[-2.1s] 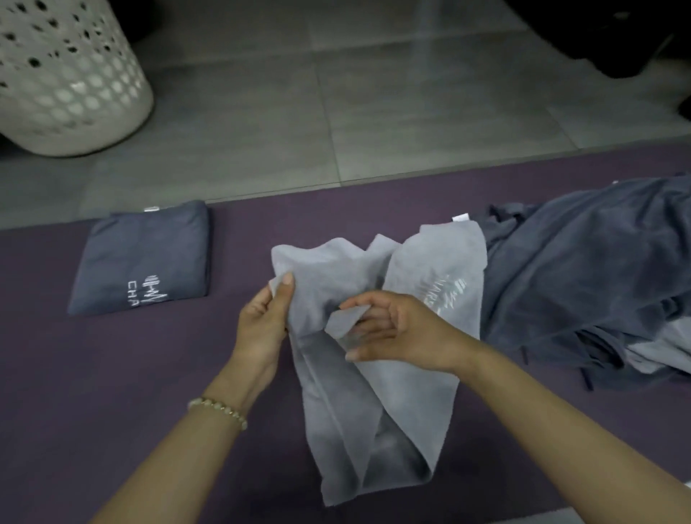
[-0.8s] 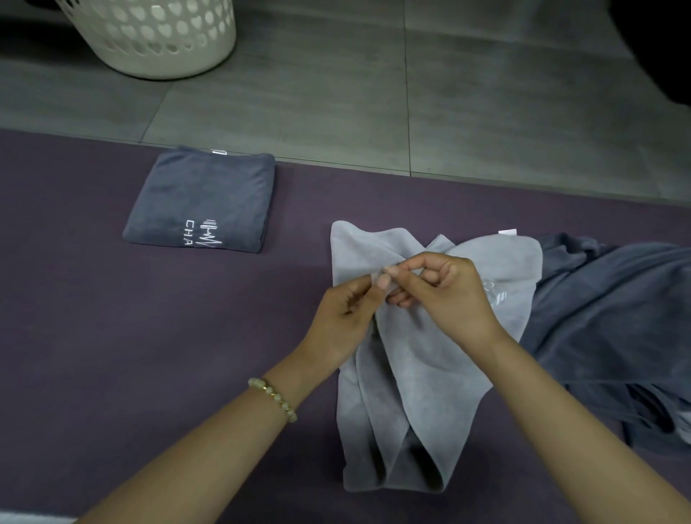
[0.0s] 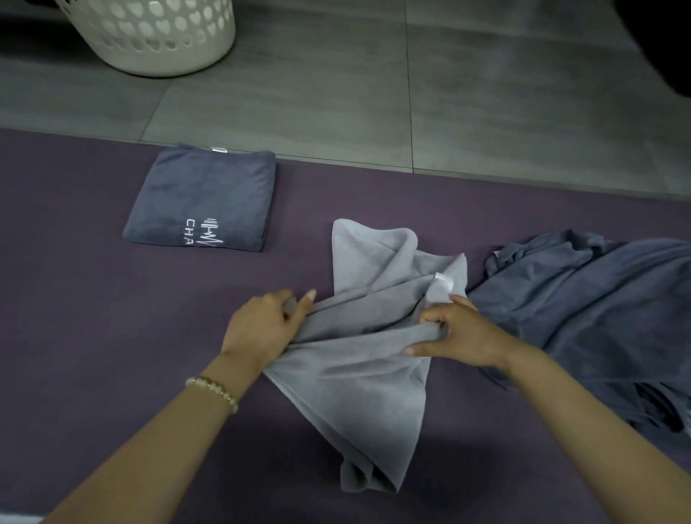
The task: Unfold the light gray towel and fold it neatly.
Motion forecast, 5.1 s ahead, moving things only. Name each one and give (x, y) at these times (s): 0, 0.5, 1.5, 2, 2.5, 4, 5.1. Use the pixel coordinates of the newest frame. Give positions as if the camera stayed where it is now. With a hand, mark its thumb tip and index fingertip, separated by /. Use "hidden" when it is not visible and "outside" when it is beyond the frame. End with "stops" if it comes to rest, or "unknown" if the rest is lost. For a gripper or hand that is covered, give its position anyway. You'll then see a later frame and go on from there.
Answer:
light gray towel: (367, 348) (382, 350) (379, 346) (384, 347) (386, 350) hidden hidden
left hand: (309, 293)/(284, 321) (392, 313)/(386, 295) (352, 259)/(354, 282) (381, 262)/(377, 271) (406, 260)/(412, 287) unknown
right hand: (404, 355)/(430, 348) (427, 324)/(424, 292) (433, 311)/(441, 301) (432, 314)/(429, 314) (419, 309)/(405, 304) unknown

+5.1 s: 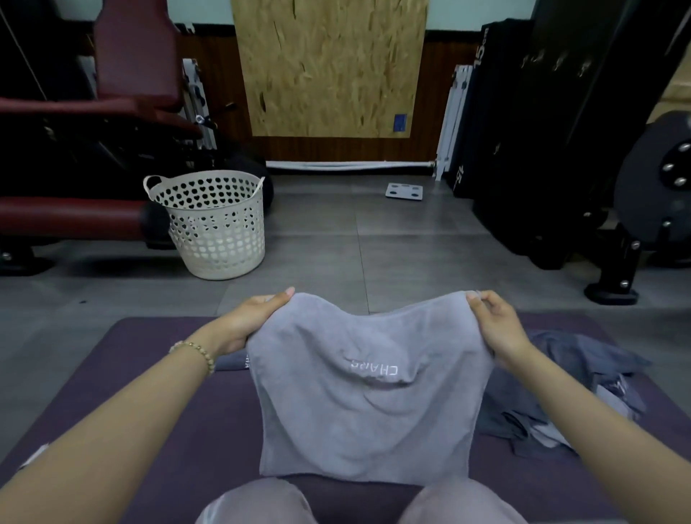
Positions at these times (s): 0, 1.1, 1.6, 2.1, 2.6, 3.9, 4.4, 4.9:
light gray towel: (369, 394) (364, 370) (361, 394) (362, 393) (361, 401) (362, 365) (332, 401) (325, 453)
left hand: (295, 289)/(305, 311) (318, 324)/(309, 316) (309, 397)/(301, 402) (291, 408)/(288, 423) (286, 416)/(290, 421) (318, 348)/(313, 355) (272, 377)/(275, 363) (272, 439)/(273, 424)
right hand: (468, 293)/(464, 304) (421, 325)/(424, 322) (419, 411)/(431, 411) (417, 421)/(420, 430) (425, 421)/(434, 420) (404, 353)/(408, 355) (392, 387)/(390, 380) (387, 433)/(395, 436)

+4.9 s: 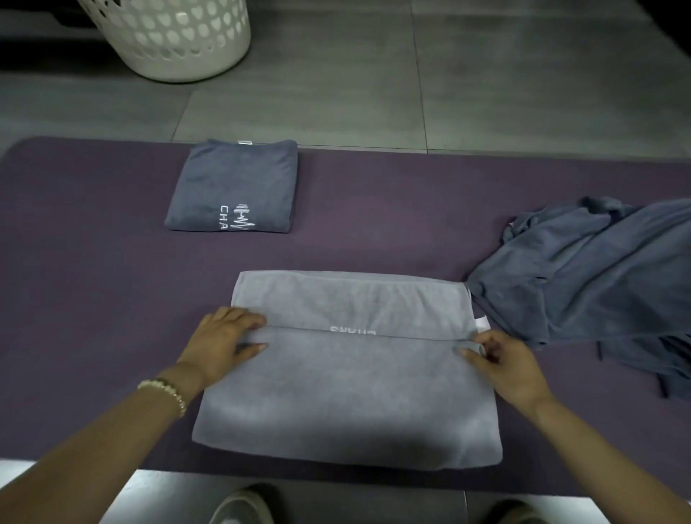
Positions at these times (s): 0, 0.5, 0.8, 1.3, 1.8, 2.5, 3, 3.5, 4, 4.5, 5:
light gray towel: (351, 373) (348, 347) (350, 336) (351, 339) (354, 345) (351, 344) (397, 328) (415, 343) (431, 346) (427, 346) (428, 332)
left hand: (265, 344)/(266, 319) (242, 276)/(246, 281) (245, 257)/(249, 265) (235, 349)/(235, 364) (226, 348)/(225, 360) (256, 334)/(248, 339) (408, 334)/(404, 283) (391, 342)/(381, 297) (424, 304)/(415, 265) (433, 299)/(409, 283) (434, 303)/(431, 298)
right hand: (457, 352)/(472, 357) (466, 283)/(470, 293) (466, 273)/(472, 280) (452, 366)/(460, 374) (472, 368)/(480, 387) (406, 359)/(414, 319) (467, 315)/(439, 323) (437, 326)/(439, 336) (471, 335)/(472, 345) (472, 333)/(473, 342) (484, 330)/(478, 340)

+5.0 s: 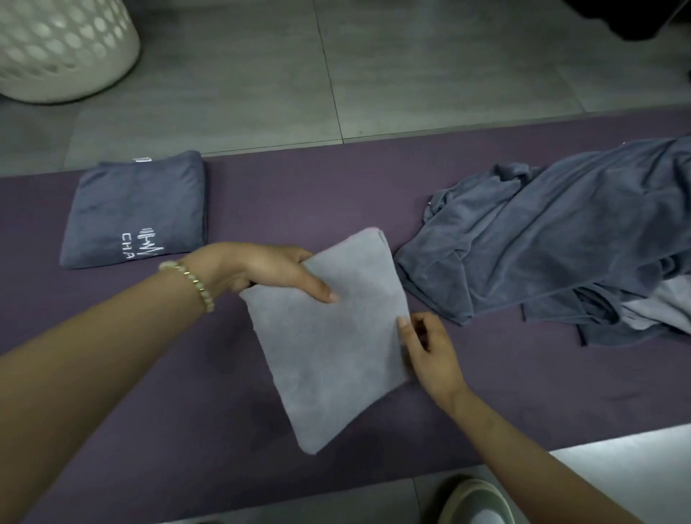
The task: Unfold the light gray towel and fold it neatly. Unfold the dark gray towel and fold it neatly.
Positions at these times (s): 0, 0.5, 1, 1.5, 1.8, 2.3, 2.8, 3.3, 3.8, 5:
light gray towel: (333, 337) (239, 270) (237, 348) (234, 352) (224, 355) (112, 237) (116, 188) (119, 199) (126, 195) (126, 195)
dark gray towel: (545, 227) (545, 227) (545, 227) (545, 227) (545, 227) (545, 227) (545, 227) (545, 227) (545, 227) (602, 191)
left hand: (335, 306)/(340, 298) (202, 248)/(224, 246) (175, 367)/(166, 374) (191, 372)/(195, 369) (175, 371)/(194, 371) (41, 252)/(70, 243) (72, 241)/(67, 237) (59, 233)/(55, 240) (106, 242)/(75, 232) (376, 220)/(378, 239)
right hand: (401, 319)/(403, 328) (322, 286)/(305, 285) (297, 346)/(304, 341) (292, 343)/(297, 333) (274, 356)/(281, 346) (171, 229)/(176, 195) (162, 209)/(184, 196) (173, 214)/(188, 202) (254, 221)/(264, 207) (437, 250)/(431, 263)

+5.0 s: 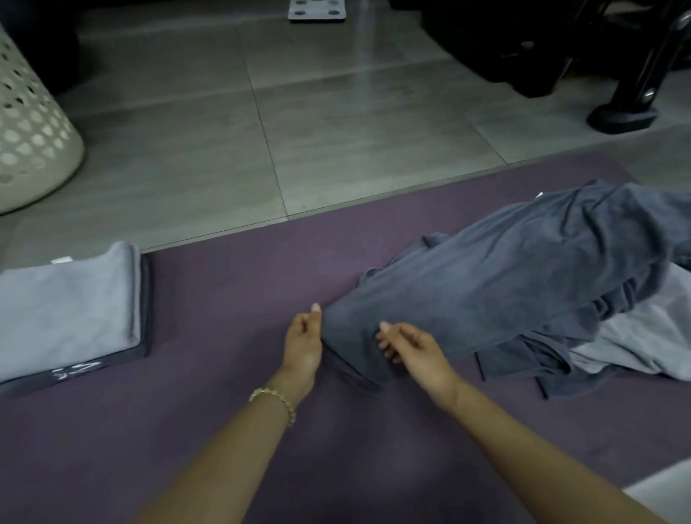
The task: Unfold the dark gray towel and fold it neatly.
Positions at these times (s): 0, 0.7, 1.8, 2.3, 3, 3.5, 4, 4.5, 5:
dark gray towel: (502, 276) (393, 323) (331, 388) (320, 301) (39, 255) (159, 435) (212, 400) (215, 435) (226, 472)
left hand: (318, 305)/(321, 325) (241, 443)/(238, 451) (212, 347)/(239, 360) outside unknown
right hand: (380, 329)/(376, 343) (266, 368)/(272, 349) (282, 352)/(318, 370) outside/(173, 317) unknown

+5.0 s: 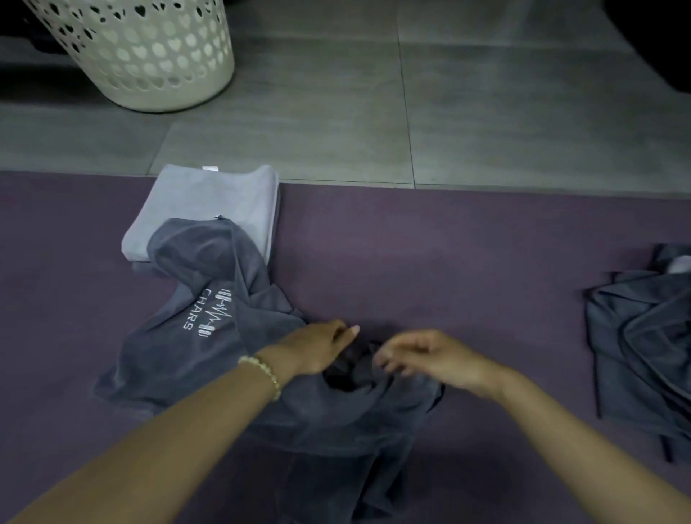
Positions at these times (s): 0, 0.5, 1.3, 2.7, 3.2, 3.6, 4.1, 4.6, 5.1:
dark gray towel: (297, 402) (314, 406) (343, 330) (367, 321) (541, 366) (498, 357) (473, 346) (495, 305) (478, 298)
left hand: (356, 324)/(350, 333) (403, 344)/(388, 355) (445, 317)/(436, 326) (481, 298)/(452, 312) (645, 236)/(620, 230) (545, 304)/(504, 281) (494, 285)/(487, 285) (550, 250)/(535, 217) (527, 383)/(526, 361)
right hand: (381, 353)/(372, 359) (417, 335)/(409, 367) (517, 338)/(521, 336) (506, 314)/(521, 321) outside outside (618, 307)/(654, 329) (687, 250)/outside outside

